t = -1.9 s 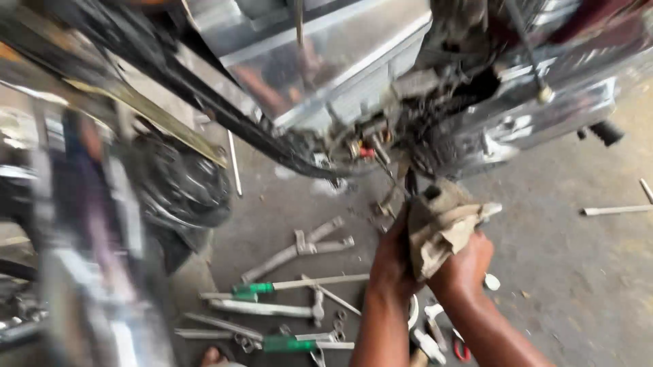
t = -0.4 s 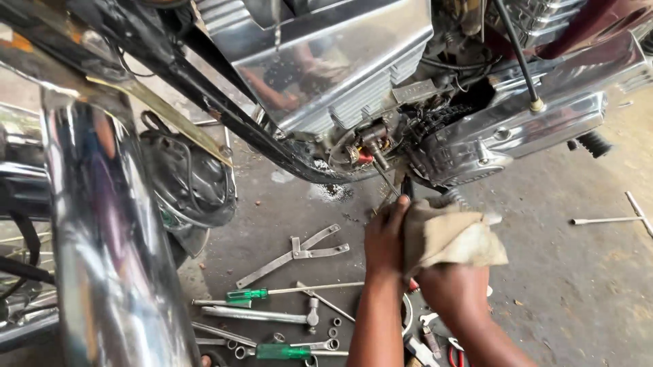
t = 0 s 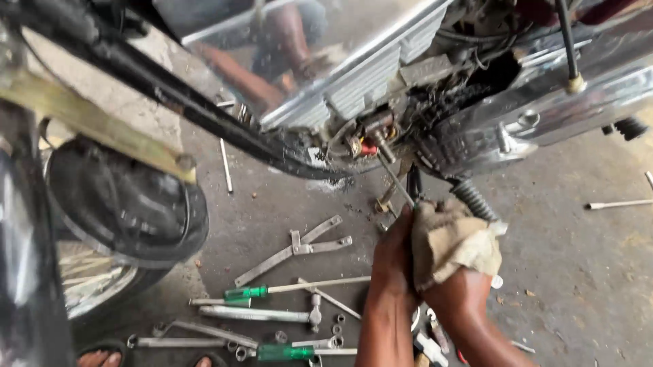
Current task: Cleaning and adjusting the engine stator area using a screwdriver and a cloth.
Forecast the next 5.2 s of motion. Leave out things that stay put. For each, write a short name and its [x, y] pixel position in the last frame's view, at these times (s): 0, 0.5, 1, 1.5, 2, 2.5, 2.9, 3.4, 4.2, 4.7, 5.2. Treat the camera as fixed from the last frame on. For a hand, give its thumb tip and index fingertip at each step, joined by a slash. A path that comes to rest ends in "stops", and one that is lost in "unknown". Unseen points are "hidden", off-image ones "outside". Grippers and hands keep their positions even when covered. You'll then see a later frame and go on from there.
dirty beige cloth: [453, 243] [457, 257] [444, 267] [438, 270] [442, 272] [442, 270] [447, 258] [451, 244] [449, 257] [444, 243] [452, 266]
green-handled screwdriver: [412, 205] [421, 213] [401, 210] [396, 212] [399, 211] [398, 212] [399, 207] [410, 214] [410, 220] [405, 216] [413, 233]
left hand: [403, 208]/[434, 206] [440, 211]/[428, 219] [411, 201]/[414, 197] [405, 206]/[406, 199] [408, 204]/[407, 198] [402, 200]/[407, 194] [401, 198]/[411, 196] [400, 215]/[442, 211] [406, 224]/[427, 228] [396, 225]/[426, 224] [401, 239]/[425, 240]
right hand: [417, 234]/[421, 214] [445, 253]/[434, 252] [407, 291]/[417, 264] [409, 291]/[418, 264] [410, 293]/[416, 264] [407, 295]/[427, 262] [420, 275]/[437, 263] [419, 256]/[448, 239] [444, 249]/[430, 255] [419, 239]/[424, 228] [427, 277]/[436, 277]

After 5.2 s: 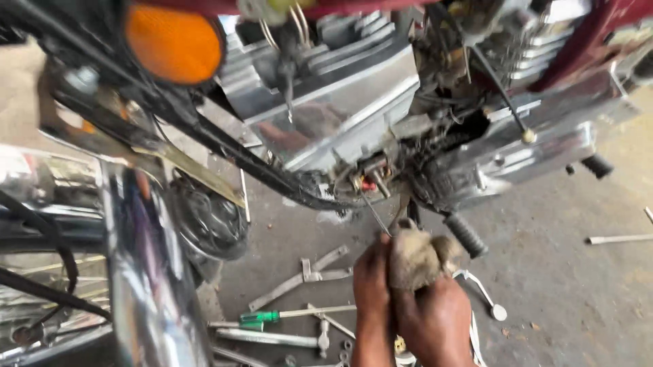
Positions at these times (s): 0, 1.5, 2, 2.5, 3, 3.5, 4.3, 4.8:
dirty beige cloth: [419, 258] [419, 232] [404, 239] [421, 235] [418, 275] [587, 353] [511, 296] [394, 199]
green-handled screwdriver: [389, 234] [382, 217] [384, 218] [389, 217] [377, 240] [395, 297] outside [408, 290]
left hand: [380, 239]/[400, 241] [374, 225]/[402, 218] [387, 214]/[388, 233] [379, 224]/[405, 220] [390, 235]/[404, 237] outside [426, 316]/[434, 320] [401, 215]/[404, 219]
right hand: [399, 267]/[409, 269] [388, 235]/[392, 224] [412, 239]/[395, 246] [394, 238]/[403, 252] [416, 278]/[416, 283] [620, 278]/[581, 279] [546, 286]/[547, 275] [417, 311]/[413, 272]

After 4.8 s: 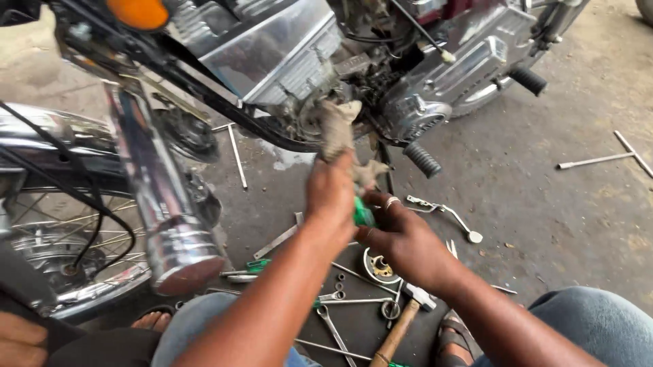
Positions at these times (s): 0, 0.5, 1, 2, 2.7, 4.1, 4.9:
dirty beige cloth: [342, 138] [338, 180] [343, 160] [349, 146] hidden [291, 173] [290, 165]
green-handled screwdriver: [360, 210] [363, 166] [347, 146] [340, 146] [341, 145] [365, 157] [369, 147]
left hand: [348, 149]/[354, 154] [331, 161]/[324, 163] [342, 130]/[344, 140] [336, 128]/[341, 135] [334, 125]/[333, 135] [340, 146]/[329, 123] [341, 149]/[331, 113]
right hand: [365, 223]/[365, 197] [363, 182]/[375, 163] [342, 154]/[356, 140] [335, 156]/[346, 136] [338, 150]/[342, 128] [375, 161]/[381, 149] [376, 159]/[380, 145]

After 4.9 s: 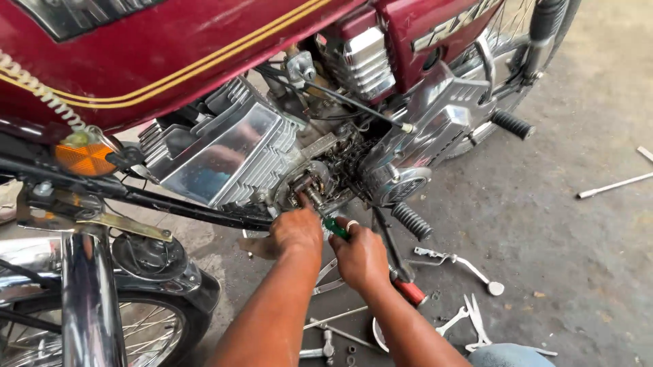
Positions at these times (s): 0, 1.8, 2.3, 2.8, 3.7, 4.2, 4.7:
dirty beige cloth: [259, 247] hidden hidden hidden [309, 263] [313, 255] [312, 255]
green-handled screwdriver: [331, 222] hidden hidden hidden [314, 231] [312, 220] [306, 221]
left hand: [308, 223]/[295, 190] outside outside outside [308, 202]/[310, 211] [302, 196]/[308, 209] [297, 195]/[303, 205]
right hand: [332, 240]/[338, 222] [506, 319]/[486, 304] unknown

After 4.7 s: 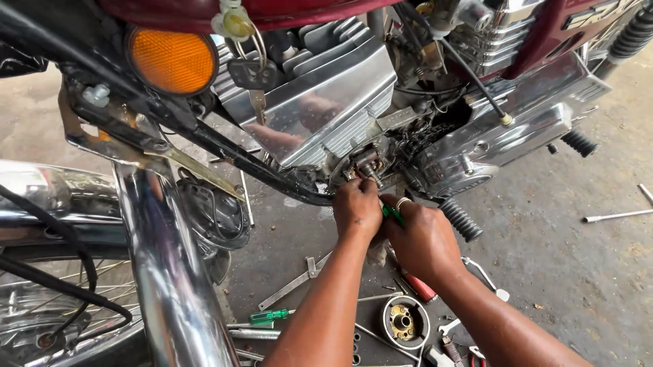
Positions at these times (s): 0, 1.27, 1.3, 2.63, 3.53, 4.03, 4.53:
dirty beige cloth: [379, 248] [388, 240] [388, 240] [393, 235] [390, 264] [403, 269] [453, 273]
green-handled screwdriver: [386, 209] [386, 202] [386, 202] [389, 200] [409, 264] hidden hidden
left hand: [372, 176]/[372, 188] [364, 175]/[365, 180] [364, 175]/[365, 180] [363, 173]/[366, 183] [389, 207]/[381, 210] [392, 259]/[396, 245] [433, 264]/[422, 257]
right hand: [388, 222]/[385, 196] [394, 213]/[384, 191] [393, 213]/[384, 190] [396, 210]/[388, 196] [420, 281]/[422, 271] unknown

